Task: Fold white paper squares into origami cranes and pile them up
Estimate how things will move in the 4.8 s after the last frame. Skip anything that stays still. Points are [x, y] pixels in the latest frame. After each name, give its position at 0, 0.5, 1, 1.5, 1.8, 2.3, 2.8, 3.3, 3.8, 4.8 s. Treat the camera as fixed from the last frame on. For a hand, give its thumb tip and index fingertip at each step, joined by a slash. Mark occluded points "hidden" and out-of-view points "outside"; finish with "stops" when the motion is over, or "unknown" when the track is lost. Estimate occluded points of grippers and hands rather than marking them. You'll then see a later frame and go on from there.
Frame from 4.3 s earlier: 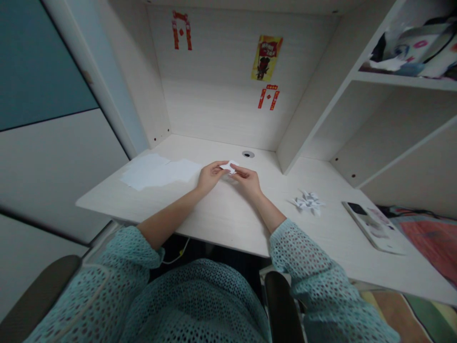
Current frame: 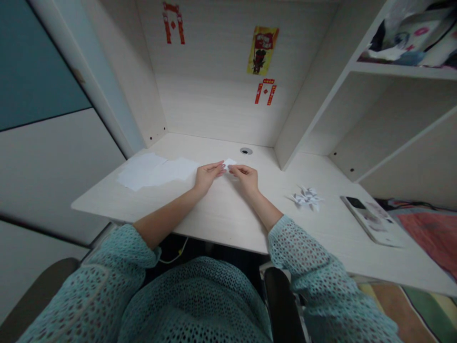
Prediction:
left hand: [224, 166]/[224, 162] [226, 167]/[224, 163] [225, 167]/[223, 164] [225, 166]/[223, 164] [225, 166]/[223, 163] [227, 167]/[224, 163] [231, 173]/[229, 175] [232, 173]/[231, 175] [233, 175]/[231, 179] [234, 175]/[234, 180]
right hand: [231, 167]/[231, 167] [231, 168]/[231, 168] [230, 169]/[231, 170] [229, 169]/[233, 168] [230, 168]/[241, 171] [229, 169]/[240, 170] [231, 168]/[235, 159] [230, 168]/[230, 171] [230, 168]/[232, 176] [233, 167]/[237, 175]

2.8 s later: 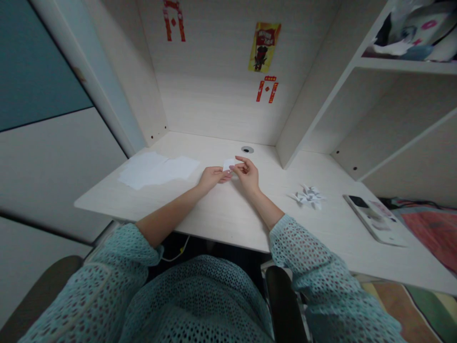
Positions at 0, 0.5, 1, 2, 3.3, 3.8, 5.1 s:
left hand: [232, 172]/[231, 173] [233, 172]/[232, 174] [235, 174]/[233, 178] [235, 174]/[235, 178] [233, 174]/[231, 184] [229, 170]/[229, 180] [225, 166]/[225, 177]
right hand: [232, 166]/[236, 158] [232, 166]/[231, 170] [231, 167]/[234, 175] [235, 165]/[238, 174] [234, 165]/[235, 171] [235, 164]/[234, 174] [232, 168]/[232, 177]

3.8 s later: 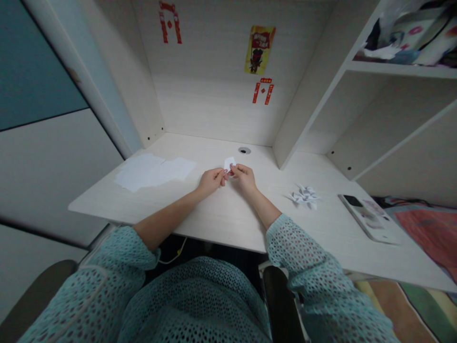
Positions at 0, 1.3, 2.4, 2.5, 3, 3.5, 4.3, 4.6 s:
partly folded white origami paper: [229, 165] [225, 170] [225, 168] [226, 169] [223, 169] [221, 168] [220, 164] [221, 162]
left hand: [226, 171]/[226, 181] [222, 167]/[222, 178] [219, 164]/[220, 169] [219, 164]/[220, 167] [219, 165]/[218, 171] [217, 163]/[215, 171] [215, 159]/[217, 162] [223, 164]/[220, 157]
right hand: [231, 165]/[231, 175] [229, 169]/[229, 178] [232, 166]/[229, 167] [233, 166]/[230, 167] [229, 169]/[228, 166] [223, 174]/[225, 166] [228, 171]/[225, 171] [227, 171]/[225, 172]

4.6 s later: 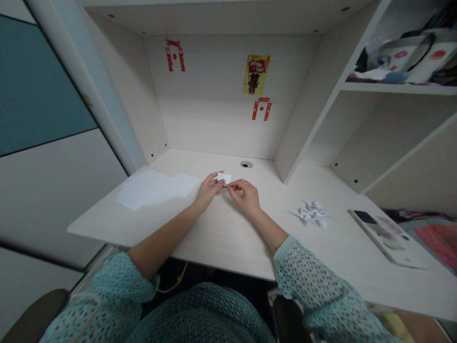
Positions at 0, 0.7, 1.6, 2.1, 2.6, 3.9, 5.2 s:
partly folded white origami paper: [224, 178] [221, 180] [222, 180] [224, 182] [227, 184] [230, 190] [223, 184]
left hand: [225, 181]/[223, 173] [227, 186]/[223, 176] [226, 184]/[223, 175] [227, 183]/[224, 176] [231, 189]/[229, 180] [231, 187]/[231, 176] [226, 187]/[225, 176]
right hand: [230, 188]/[228, 188] [226, 189]/[226, 189] [228, 188]/[228, 189] [232, 184]/[229, 186] [232, 187]/[231, 182] [237, 185]/[233, 183] [231, 190]/[228, 177]

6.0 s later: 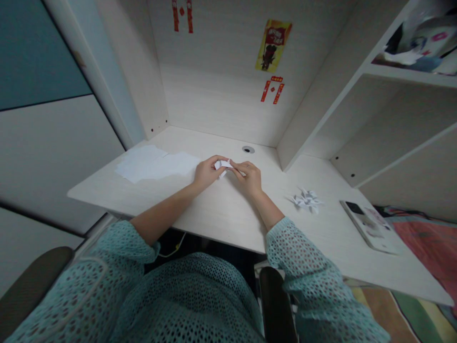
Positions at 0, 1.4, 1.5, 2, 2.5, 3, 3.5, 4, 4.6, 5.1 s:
partly folded white origami paper: [223, 167] [224, 164] [223, 165] [224, 167] [229, 166] [230, 168] [231, 165] [231, 169] [228, 172] [226, 176]
left hand: [226, 167]/[227, 161] [224, 164]/[226, 158] [223, 163]/[226, 157] [228, 168]/[228, 159] [227, 168]/[234, 158] [233, 175]/[235, 162] [229, 169]/[233, 161] stops
right hand: [231, 169]/[229, 162] [236, 163]/[235, 157] [240, 161]/[235, 158] [227, 172]/[224, 169] [231, 169]/[229, 165] [234, 170]/[231, 166] [231, 169]/[234, 156] [232, 168]/[231, 159] [227, 170]/[226, 164] [226, 172]/[224, 170]

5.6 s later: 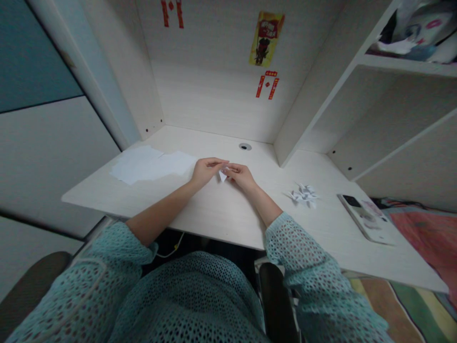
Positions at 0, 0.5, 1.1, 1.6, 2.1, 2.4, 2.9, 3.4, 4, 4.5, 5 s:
left hand: [225, 164]/[228, 163] [223, 159]/[224, 160] [224, 164]/[227, 163] [226, 169]/[227, 153] [226, 169]/[226, 159] [226, 169]/[227, 156] [225, 168]/[226, 155] [224, 167]/[224, 156] [225, 168]/[225, 159] [225, 171]/[227, 162] [225, 167]/[224, 158]
right hand: [222, 170]/[221, 168] [222, 171]/[221, 167] [223, 169]/[221, 164] [228, 167]/[225, 159] [228, 166]/[225, 160] [228, 167]/[224, 162] [228, 169]/[221, 161] [228, 167]/[227, 159] [231, 166]/[228, 163] [227, 169]/[222, 166] [229, 167]/[228, 163]

